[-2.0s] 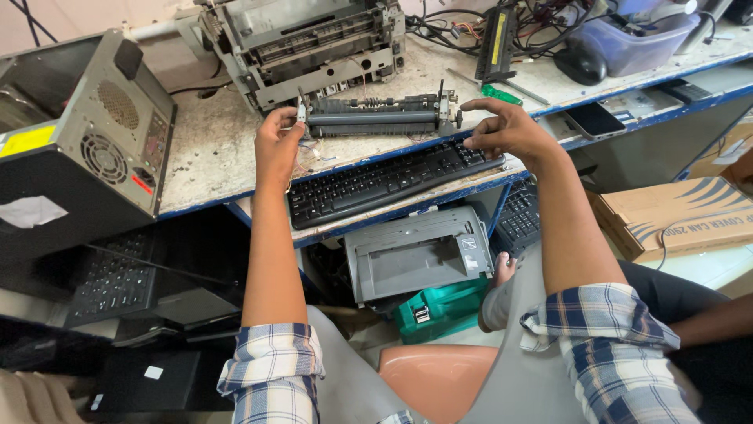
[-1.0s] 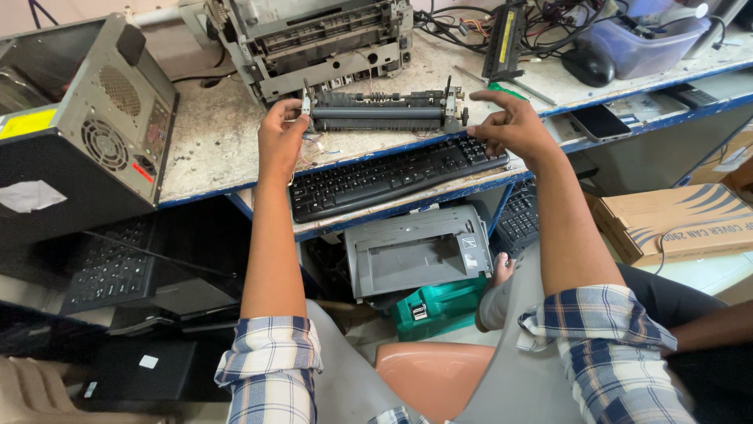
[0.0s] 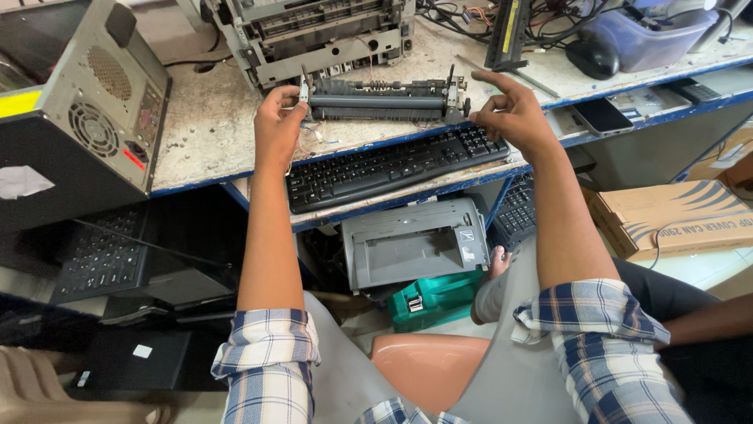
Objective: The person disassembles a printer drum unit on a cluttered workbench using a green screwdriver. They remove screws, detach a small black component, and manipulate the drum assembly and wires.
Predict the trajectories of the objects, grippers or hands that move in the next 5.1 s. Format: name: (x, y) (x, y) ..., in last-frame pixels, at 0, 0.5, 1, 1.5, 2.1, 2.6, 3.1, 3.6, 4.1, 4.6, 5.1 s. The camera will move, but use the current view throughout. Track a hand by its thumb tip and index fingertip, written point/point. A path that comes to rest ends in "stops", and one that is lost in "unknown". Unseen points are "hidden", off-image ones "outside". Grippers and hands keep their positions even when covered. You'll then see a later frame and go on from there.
thin silver metal tool: (538, 84) (538, 84) (538, 84) (538, 84) (538, 84) (538, 84) (534, 81) (530, 79) (529, 84) (549, 67) hidden
right hand: (472, 121)/(472, 80) (467, 127)/(467, 88) (461, 123)/(464, 97) (461, 121)/(464, 96) (459, 120)/(461, 83) (457, 121)/(462, 81) (501, 77)/(505, 75) (538, 95)/(546, 92) (544, 97)/(554, 95) (579, 74)/(584, 67) (484, 88)/(491, 76)

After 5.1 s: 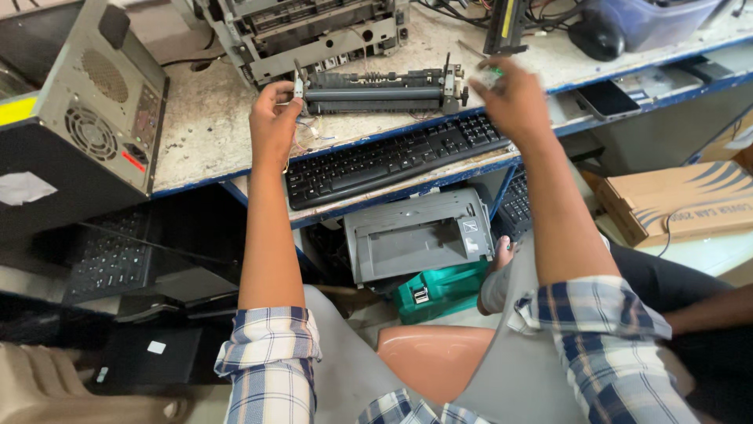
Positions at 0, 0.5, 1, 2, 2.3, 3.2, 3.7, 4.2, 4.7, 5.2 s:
printer drum roller assembly with wires: (378, 92) (369, 100) (345, 88) (342, 104) (341, 114) (339, 118) (339, 120) (338, 120) (338, 117) (336, 111)
small black plastic lever: (447, 64) (436, 77) (408, 72) (323, 58) (324, 67) (333, 69) (333, 73) (334, 72) (336, 70) (336, 61)
left hand: (299, 100)/(295, 88) (297, 99)/(291, 87) (326, 109)/(292, 67) (382, 122)/(310, 45) (386, 137)/(336, 58) (382, 145)/(354, 99) (379, 147)/(351, 100) (378, 149)/(353, 97) (374, 144)/(352, 93) (371, 140)/(353, 91)
right hand: (483, 81)/(490, 69) (444, 114)/(455, 115) (390, 105)/(406, 104) (375, 88)/(377, 97) (366, 108)/(370, 107) (365, 119)/(366, 124) (364, 114)/(369, 119) (364, 120)/(371, 120) (361, 116)/(349, 122) (359, 122)/(346, 117)

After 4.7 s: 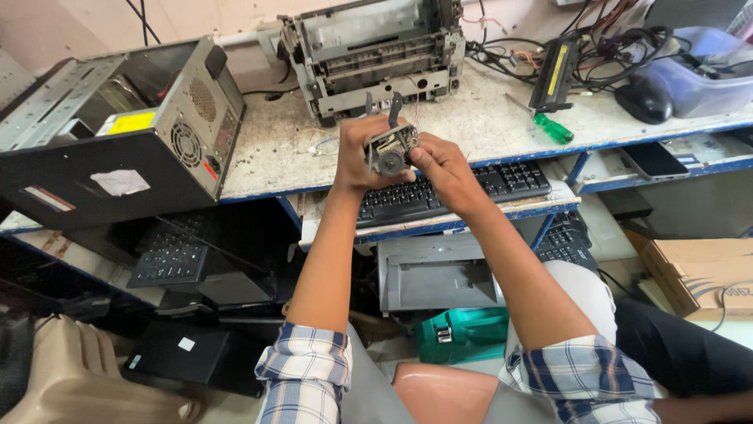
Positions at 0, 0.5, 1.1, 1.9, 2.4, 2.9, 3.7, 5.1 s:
printer drum roller assembly with wires: (392, 150) (391, 144) (349, 114) (413, 137) (393, 136) (397, 140) stops
small metal bracket: hidden hidden hidden hidden hidden hidden (492, 118) (566, 130)
small black plastic lever: (395, 110) (397, 102) hidden hidden (450, 110) (453, 122) (457, 123) (477, 119)
left hand: (422, 176)/(407, 130) (419, 172)/(408, 128) (357, 131)/(374, 103) (445, 156)/(431, 113) (448, 159)/(430, 110) (443, 132)/(443, 120) (448, 131)/(450, 121) (475, 129)/(471, 118)
right hand: (413, 151)/(401, 155) (411, 155)/(398, 150) (383, 187)/(410, 178) (456, 122)/(465, 124) (458, 150)/(477, 138) (457, 154)/(471, 137) (491, 111)/(495, 108) (483, 129)/(484, 111)

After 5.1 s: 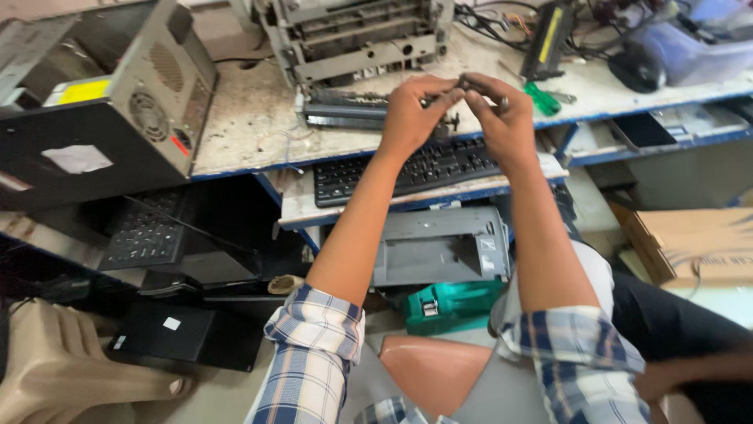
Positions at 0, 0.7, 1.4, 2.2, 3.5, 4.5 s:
printer drum roller assembly with wires: (376, 113) (381, 113) (376, 117) (400, 104) (405, 128) (417, 127)
thin silver metal tool: hidden hidden hidden (506, 154) hidden (442, 181)
small black plastic lever: (464, 85) (556, 83) (537, 82) stops
left hand: (461, 96)/(457, 84) (333, 89)/(307, 77) (324, 92)/(290, 76) (340, 88)/(330, 110) (345, 114)/(352, 118) (351, 128)/(354, 136)
right hand: (470, 96)/(471, 77) (564, 90)/(574, 96) (430, 137)/(456, 132) (432, 106)/(450, 97) (283, 177)/(293, 147) (362, 166)/(382, 157)

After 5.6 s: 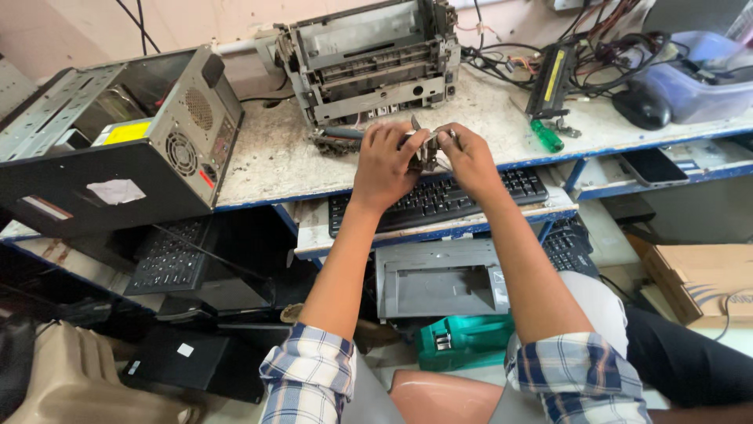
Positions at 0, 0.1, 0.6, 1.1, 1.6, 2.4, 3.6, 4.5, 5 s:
printer drum roller assembly with wires: (382, 143) (379, 137) (370, 149) (373, 161) stops
thin silver metal tool: hidden hidden hidden (533, 174) (524, 186) (527, 168) (529, 165) (522, 143) (521, 144)
left hand: (421, 166)/(429, 131) (417, 162)/(431, 124) (439, 152)/(439, 110) (449, 177)/(442, 120) (450, 173)/(443, 118) stops
right hand: (441, 134)/(436, 136) (446, 130)/(451, 122) (459, 127)/(468, 125) (462, 146)/(465, 145) (458, 147)/(460, 149) (449, 151)/(455, 155) stops

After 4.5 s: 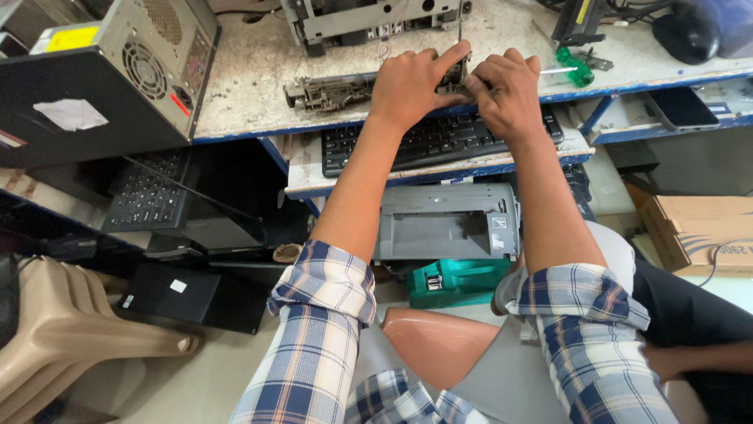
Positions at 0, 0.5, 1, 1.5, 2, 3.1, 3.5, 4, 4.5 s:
printer drum roller assembly with wires: (374, 90) (375, 85) (374, 87) (376, 84) (364, 73) (372, 81) stops
thin silver metal tool: (553, 71) (552, 71) (548, 87) (541, 81) (563, 79) (550, 96) (547, 78) (551, 85) hidden
left hand: (465, 103)/(465, 40) (464, 102)/(465, 39) (468, 100)/(464, 38) (465, 106)/(465, 44) (460, 94)/(459, 36) (462, 97)/(464, 37) (467, 104)/(465, 39) (463, 95)/(465, 40) (448, 93)/(461, 40)
right hand: (467, 80)/(474, 83) (466, 80)/(472, 85) (468, 80)/(473, 90) (466, 82)/(475, 92) (489, 85)/(495, 99) (462, 76)/(469, 79) (465, 81)/(470, 80) (465, 92)/(475, 89) (456, 91)/(460, 90)

